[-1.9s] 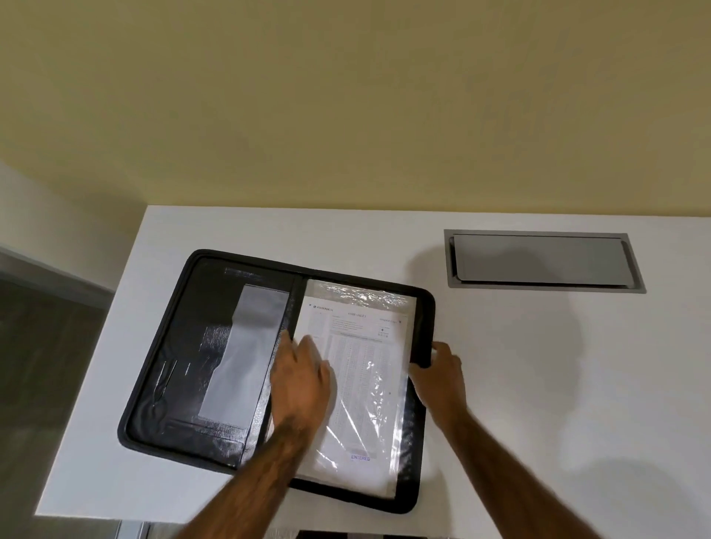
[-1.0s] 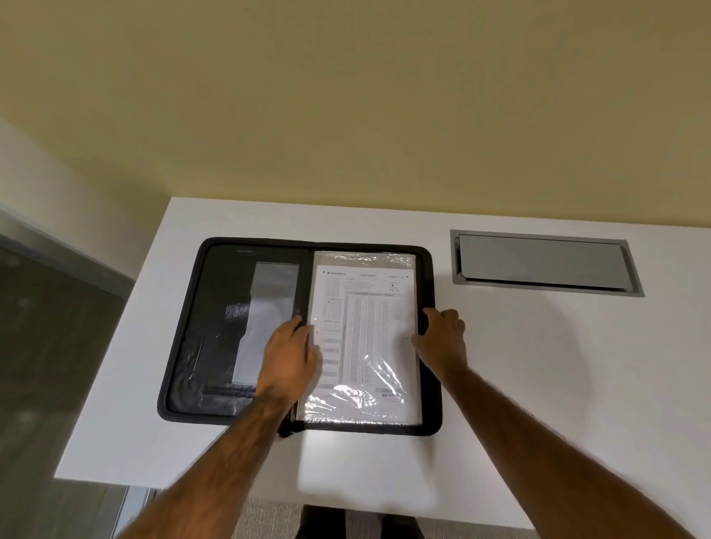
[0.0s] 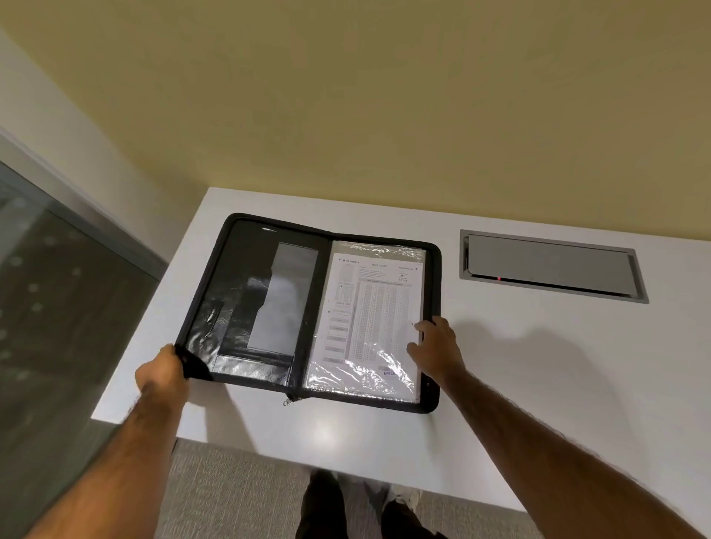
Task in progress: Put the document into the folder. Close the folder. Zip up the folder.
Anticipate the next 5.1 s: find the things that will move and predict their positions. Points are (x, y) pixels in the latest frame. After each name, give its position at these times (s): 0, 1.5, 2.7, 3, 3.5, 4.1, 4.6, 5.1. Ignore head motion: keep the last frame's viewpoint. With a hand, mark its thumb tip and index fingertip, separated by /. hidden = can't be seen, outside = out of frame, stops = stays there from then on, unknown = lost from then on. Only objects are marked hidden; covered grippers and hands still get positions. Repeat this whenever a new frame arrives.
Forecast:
black zip portfolio folder with blue stripe: (314, 315) (375, 314) (377, 321) stops
left hand: (175, 350)/(178, 357) (282, 386)/(290, 370) (292, 404)/(299, 408) (291, 406)/(302, 408) (288, 404)/(302, 407) (279, 398)/(287, 405) (276, 391)/(286, 399) (274, 389)/(285, 395)
right hand: (410, 345)/(418, 326) (420, 311)/(416, 316) (292, 414)/(307, 410) (296, 408)/(300, 419) (300, 410)/(295, 419) (316, 417)/(323, 422) (351, 415)/(354, 427) (389, 426)/(397, 429)

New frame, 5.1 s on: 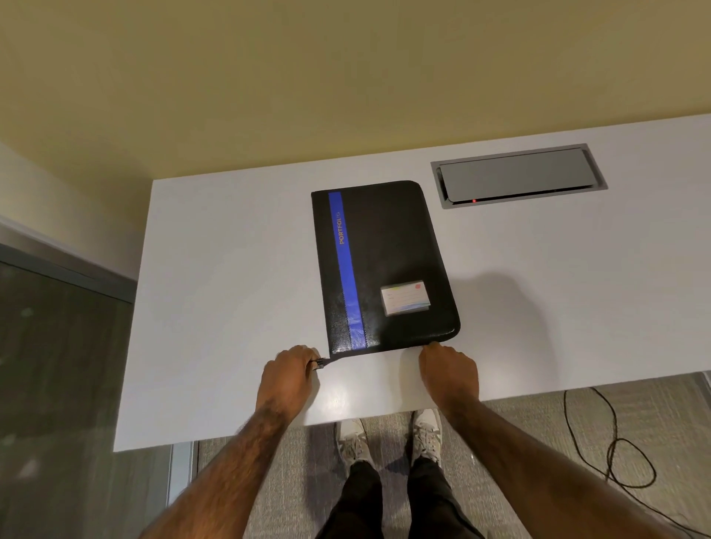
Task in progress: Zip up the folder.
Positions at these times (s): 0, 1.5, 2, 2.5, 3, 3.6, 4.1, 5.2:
black zip portfolio folder with blue stripe: (381, 269) (385, 266) (385, 254) (386, 255) (392, 257) (393, 258) (395, 256) (397, 265)
left hand: (302, 360)/(313, 363) (305, 359)/(309, 364) (399, 284)/(411, 255) (432, 254)/(446, 247) (447, 261)/(453, 260) (449, 259)/(448, 256) (448, 253)/(451, 244) (428, 187)/(431, 175)
right hand: (420, 359)/(427, 359) (470, 294)/(475, 293) (468, 290)/(469, 292) (471, 291)/(476, 298) (467, 267)/(469, 273) (461, 264)/(466, 274) (447, 284)/(454, 280) (447, 283)/(456, 288)

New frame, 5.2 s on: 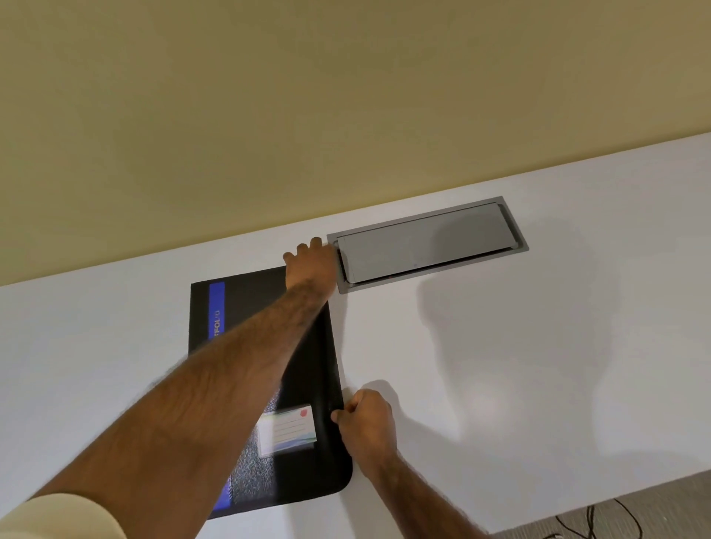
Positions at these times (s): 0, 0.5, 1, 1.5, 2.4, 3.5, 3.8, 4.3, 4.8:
black zip portfolio folder with blue stripe: (272, 387) (271, 394) (266, 395) (267, 390) (280, 385) (273, 382) (271, 354) (274, 332) (273, 329)
left hand: (316, 273)/(322, 255) (275, 264)/(264, 266) (254, 272)/(244, 273) (247, 272)/(263, 275) (206, 275)/(220, 277) (208, 404)/(212, 396) (199, 371)/(203, 359) (205, 346)/(212, 332) (208, 347)/(210, 336)
right hand: (336, 403)/(343, 413) (343, 397)/(347, 403) (325, 366)/(326, 356) (278, 280)/(287, 276) (316, 267)/(324, 270) (336, 383)/(335, 366) (334, 344)/(334, 333) (332, 313)/(333, 306) (326, 311)/(334, 299)

